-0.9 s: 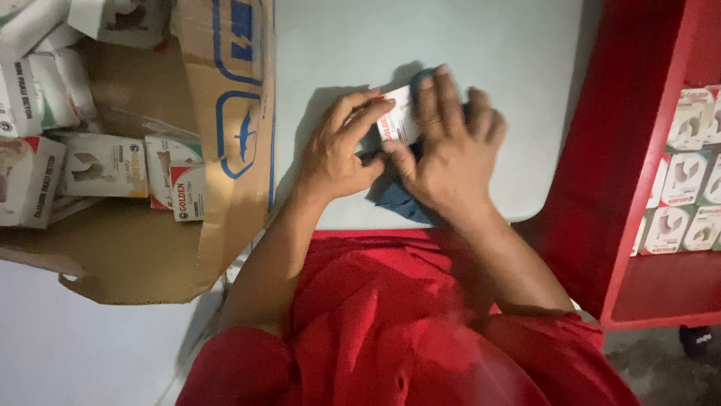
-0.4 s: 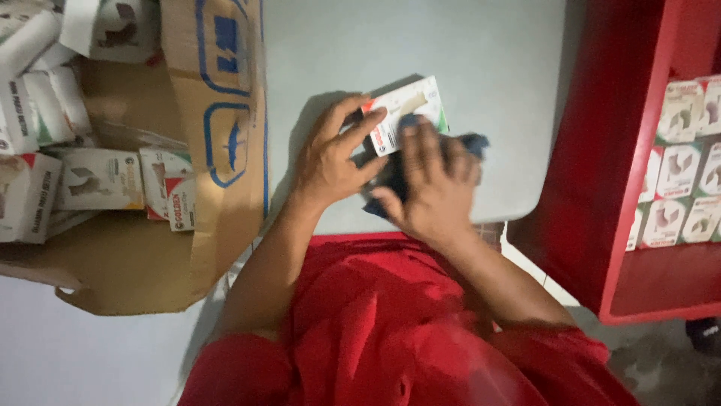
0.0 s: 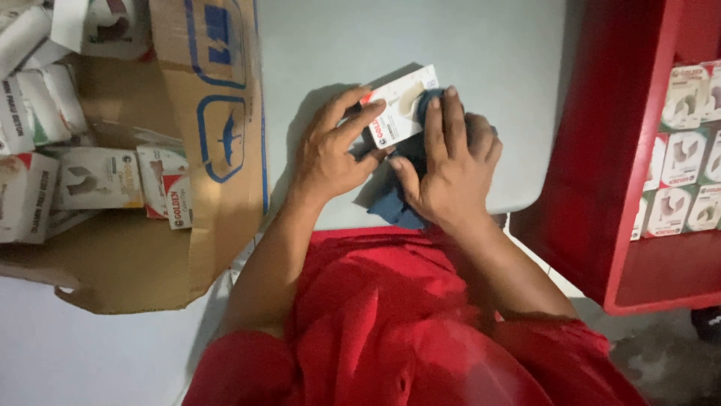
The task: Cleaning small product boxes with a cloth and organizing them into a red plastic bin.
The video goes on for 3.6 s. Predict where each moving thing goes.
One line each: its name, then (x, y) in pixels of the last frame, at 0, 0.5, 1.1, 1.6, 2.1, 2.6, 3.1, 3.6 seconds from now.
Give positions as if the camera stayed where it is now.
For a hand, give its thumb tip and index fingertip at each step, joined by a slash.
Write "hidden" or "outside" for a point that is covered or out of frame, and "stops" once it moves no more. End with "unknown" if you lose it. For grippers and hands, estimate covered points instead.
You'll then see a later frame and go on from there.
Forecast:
small white Golden product box: (402, 106) (398, 108) (401, 106) (404, 108) (393, 115) (395, 108) (385, 126) (382, 121)
dark blue cloth: (408, 175) (402, 176) (408, 171) (399, 182) (390, 184) (400, 163) (369, 178) (372, 171)
left hand: (383, 149)/(384, 103) (370, 142)/(369, 99) (374, 148)/(369, 95) (384, 149)/(380, 105) (389, 163)/(377, 110) (375, 142)/(367, 108) (367, 153)/(356, 120) (360, 154)/(346, 117)
right hand: (396, 156)/(432, 97) (367, 148)/(418, 79) (390, 151)/(434, 96) (388, 172)/(405, 125) (388, 149)/(412, 103) (424, 124)/(458, 80) (370, 175)/(348, 156) (375, 175)/(346, 146)

